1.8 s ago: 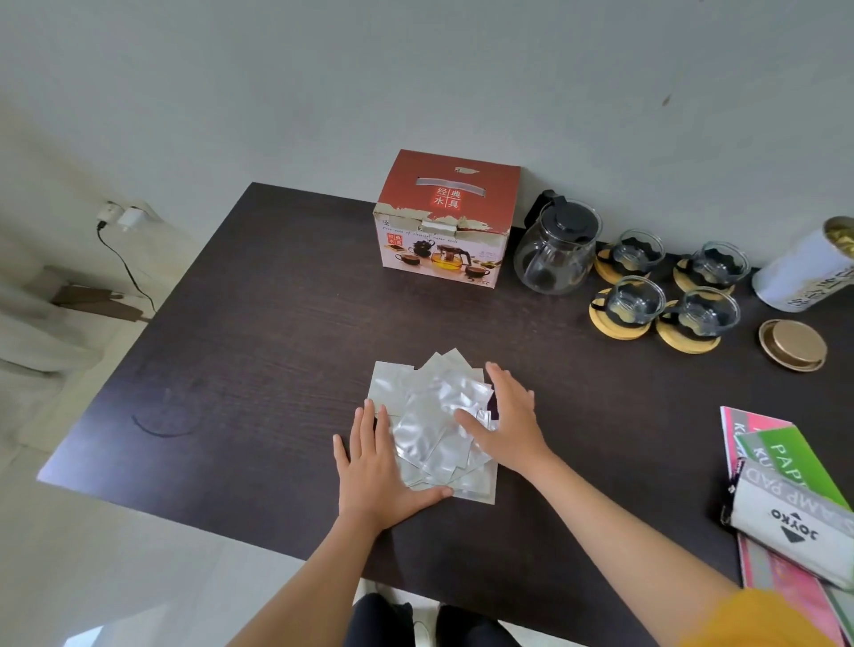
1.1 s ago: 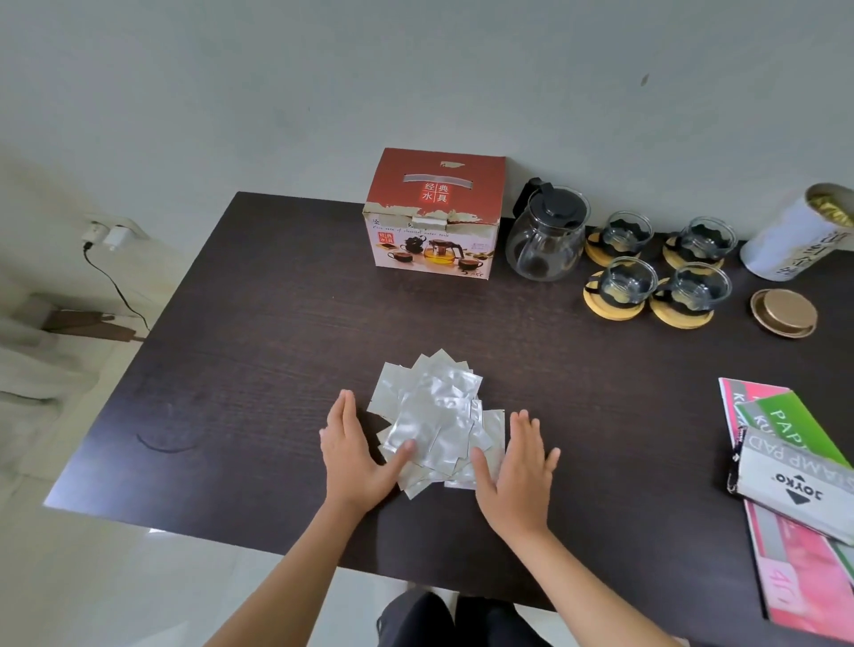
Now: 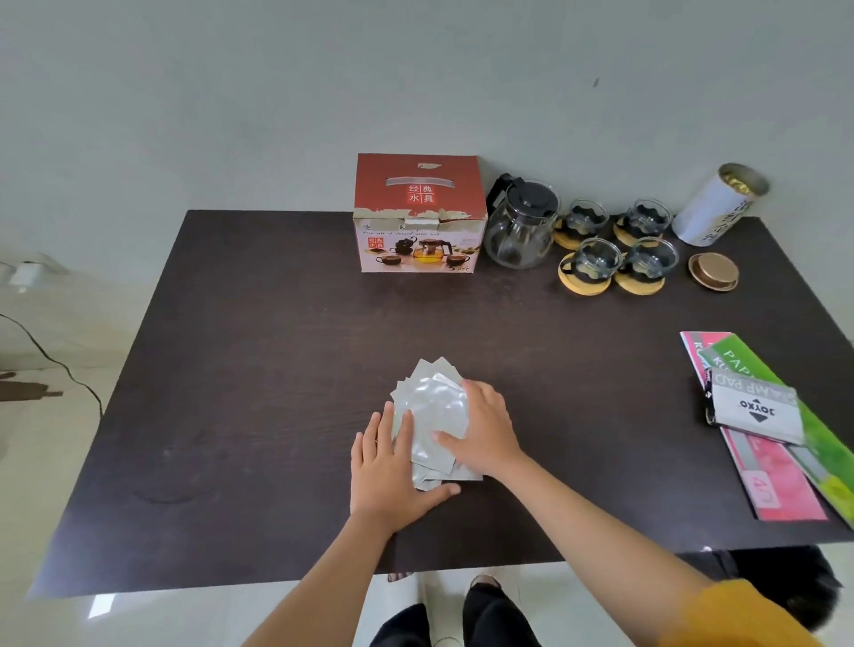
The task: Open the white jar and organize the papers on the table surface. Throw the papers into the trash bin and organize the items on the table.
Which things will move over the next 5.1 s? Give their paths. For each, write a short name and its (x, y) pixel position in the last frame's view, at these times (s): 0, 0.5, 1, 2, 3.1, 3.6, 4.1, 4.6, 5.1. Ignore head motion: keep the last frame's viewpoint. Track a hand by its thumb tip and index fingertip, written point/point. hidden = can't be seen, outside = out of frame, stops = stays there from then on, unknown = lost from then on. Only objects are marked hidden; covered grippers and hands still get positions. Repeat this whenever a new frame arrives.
bunch of silver foil sheets: (435, 420) (441, 424) (441, 424) (589, 448) (706, 600) (716, 555) stops
green paper pad: (785, 414) (785, 414) (785, 414) (785, 414) (785, 414) (785, 414) (785, 414) outside outside
pink paper pad: (750, 435) (750, 435) (750, 435) (750, 435) (750, 435) (750, 435) (750, 435) (754, 443) (726, 436)
left hand: (458, 482)/(406, 415) (428, 455)/(403, 420) (432, 467)/(404, 419) (690, 493)/(688, 467) outside outside outside (826, 536)/(796, 511) (769, 523)/(761, 501)
right hand: (433, 431)/(462, 378) (424, 439)/(455, 408) (428, 442)/(451, 419) (718, 490)/(714, 488) outside outside outside outside (842, 523)/(842, 478)

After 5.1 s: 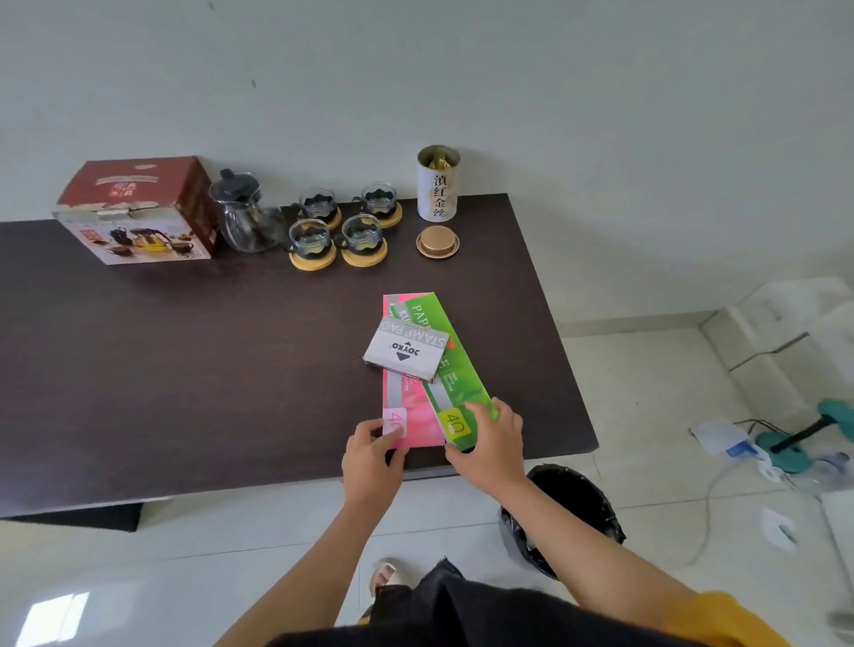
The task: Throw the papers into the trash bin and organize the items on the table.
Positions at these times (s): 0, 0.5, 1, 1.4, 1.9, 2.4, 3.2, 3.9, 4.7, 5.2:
green paper pad: (443, 371) (423, 367) (414, 369) (414, 368) (412, 369) (412, 367) (411, 369) (411, 370) (429, 340) (487, 274)
gray Joyko stamp pad box: (406, 348) (389, 335) (381, 337) (379, 336) (378, 336) (378, 335) (409, 315) (408, 315) (432, 284) (490, 221)
left hand: (401, 452)/(399, 434) (395, 447)/(391, 425) (391, 462)/(393, 444) (391, 460)/(390, 447) (395, 452)/(391, 439) (372, 371)/(338, 358) (388, 306)/(391, 315) (387, 312)/(381, 304) (415, 290)/(413, 288) (471, 226)/(464, 225)
right hand: (449, 444)/(467, 406) (425, 447)/(431, 408) (437, 444)/(425, 425) (439, 445)/(425, 428) (437, 447)/(425, 426) (438, 376)/(449, 357) (433, 308)/(429, 306) (430, 309)/(425, 314) (451, 288)/(447, 292) (503, 224)/(505, 226)

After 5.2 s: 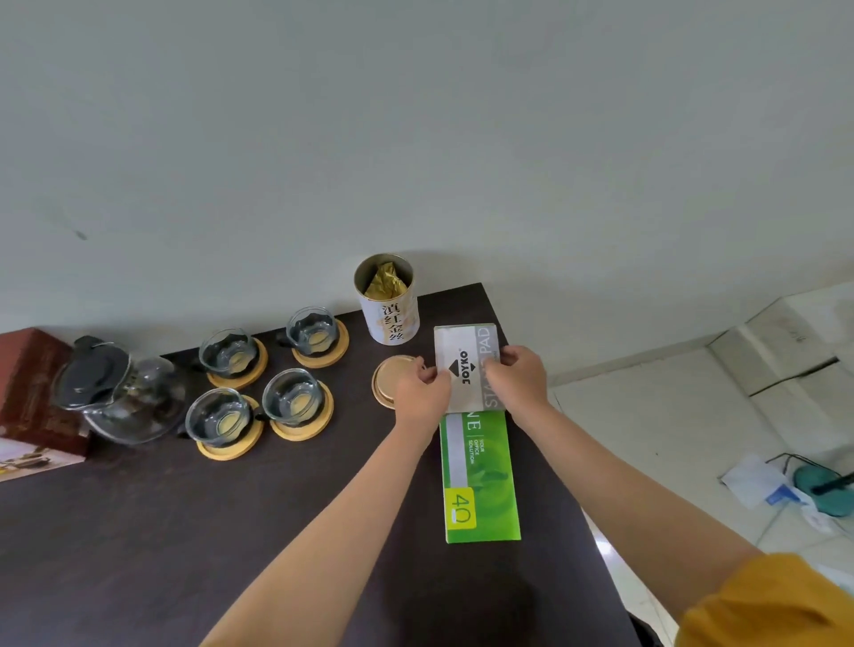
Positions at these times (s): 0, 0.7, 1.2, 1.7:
green paper pad: (474, 431) (480, 367) stops
gray Joyko stamp pad box: (468, 367) (461, 307) (464, 309) (465, 314)
left hand: (443, 372)/(432, 361) (461, 333)/(438, 317) (485, 426)/(461, 384) (483, 447)/(473, 413)
right hand: (487, 362)/(489, 356) (482, 311)/(483, 304) (509, 410)/(524, 374) (517, 446)/(521, 411)

